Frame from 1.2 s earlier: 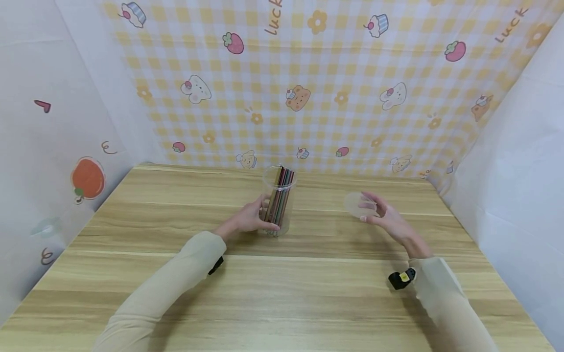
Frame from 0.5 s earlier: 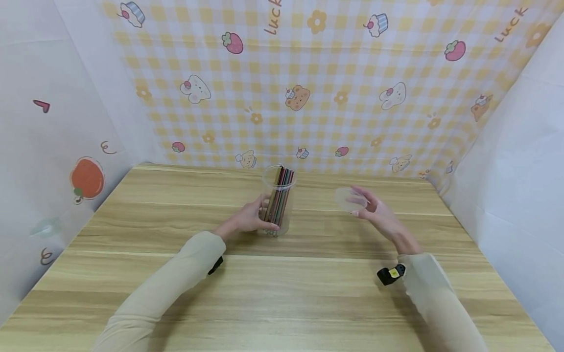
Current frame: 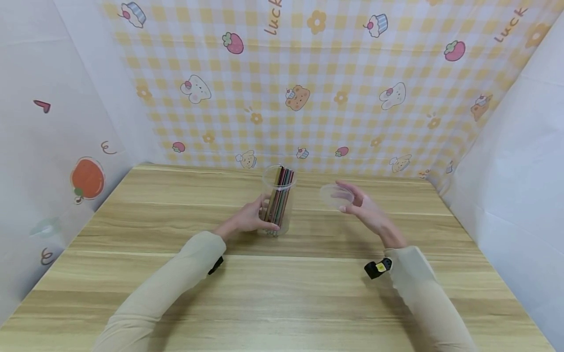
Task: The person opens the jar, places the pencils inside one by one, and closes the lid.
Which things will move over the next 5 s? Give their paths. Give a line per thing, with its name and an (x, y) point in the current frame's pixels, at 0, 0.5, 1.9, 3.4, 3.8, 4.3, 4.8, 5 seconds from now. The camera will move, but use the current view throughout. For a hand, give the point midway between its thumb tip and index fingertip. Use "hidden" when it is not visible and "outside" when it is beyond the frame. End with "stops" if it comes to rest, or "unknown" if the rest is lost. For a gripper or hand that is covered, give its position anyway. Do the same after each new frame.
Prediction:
round translucent plastic lid: (337, 197) (324, 189) (301, 170) (279, 175) stops
right hand: (336, 195) (324, 187) (293, 171) (267, 175) stops

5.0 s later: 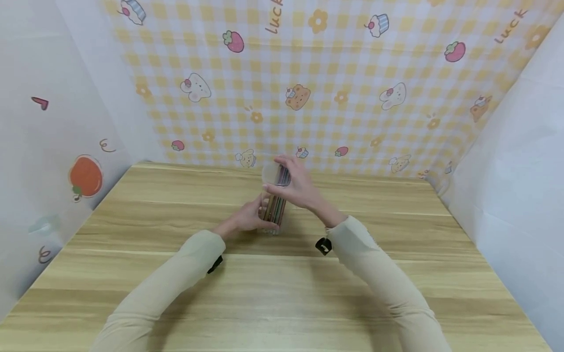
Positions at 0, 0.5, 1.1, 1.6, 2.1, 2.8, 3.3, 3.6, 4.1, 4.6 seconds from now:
right hand: (266, 172) (271, 169) (278, 171) (276, 170) (275, 171) (273, 170) (282, 169) (275, 170) (283, 171) (280, 173)

